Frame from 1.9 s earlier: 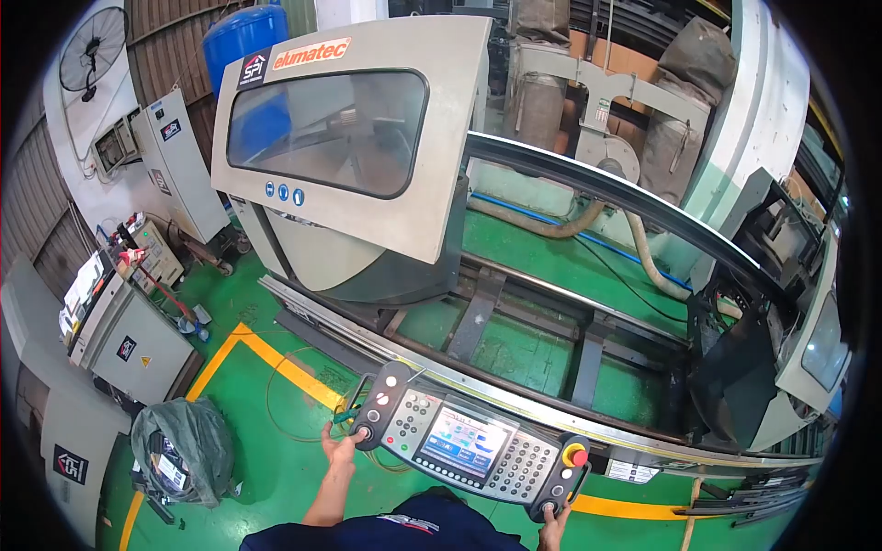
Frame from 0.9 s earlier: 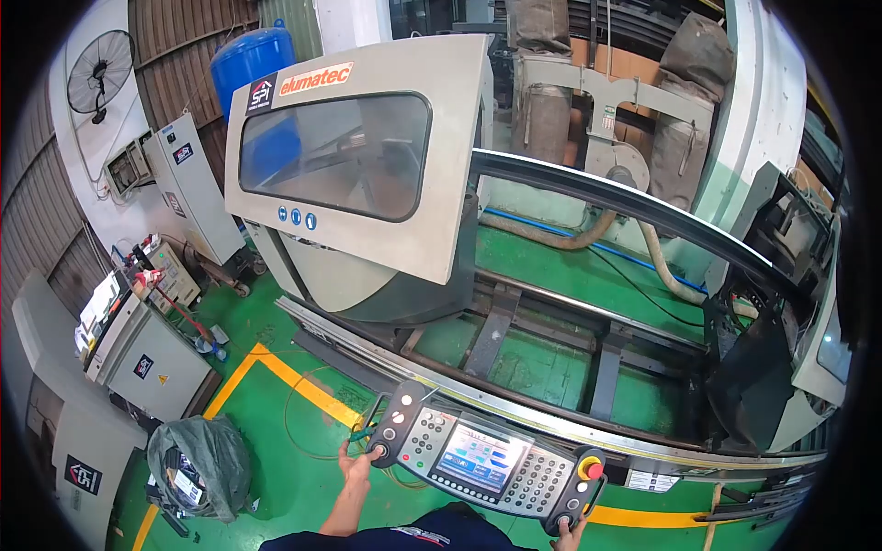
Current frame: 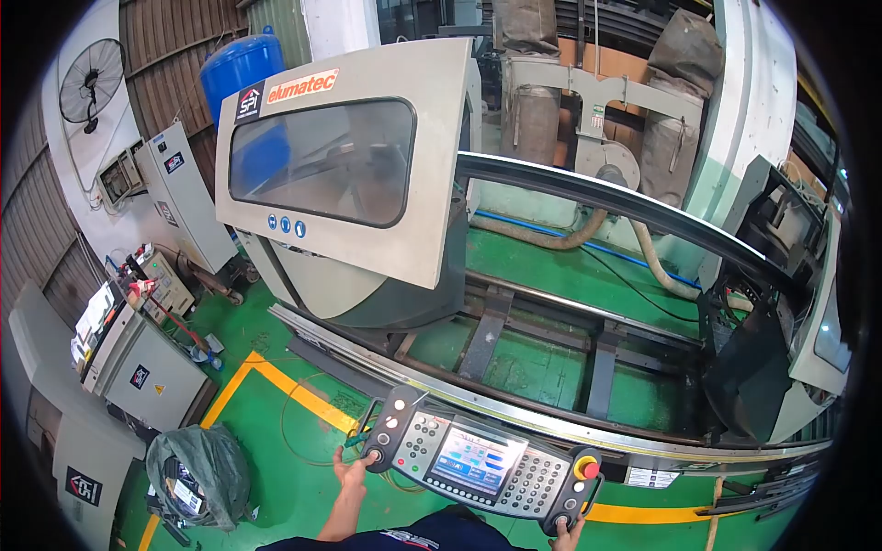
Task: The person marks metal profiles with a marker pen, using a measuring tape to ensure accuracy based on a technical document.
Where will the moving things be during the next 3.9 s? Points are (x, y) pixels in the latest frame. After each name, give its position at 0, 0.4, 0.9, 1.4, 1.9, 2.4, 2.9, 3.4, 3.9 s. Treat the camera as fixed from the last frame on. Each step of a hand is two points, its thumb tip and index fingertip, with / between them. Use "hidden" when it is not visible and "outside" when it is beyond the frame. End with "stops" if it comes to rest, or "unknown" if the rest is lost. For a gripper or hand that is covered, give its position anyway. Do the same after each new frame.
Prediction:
right hand: (560, 519)/(585, 505) (559, 518)/(582, 506) (559, 520)/(584, 510) (564, 519)/(578, 519) (561, 520)/(568, 519) outside outside outside outside

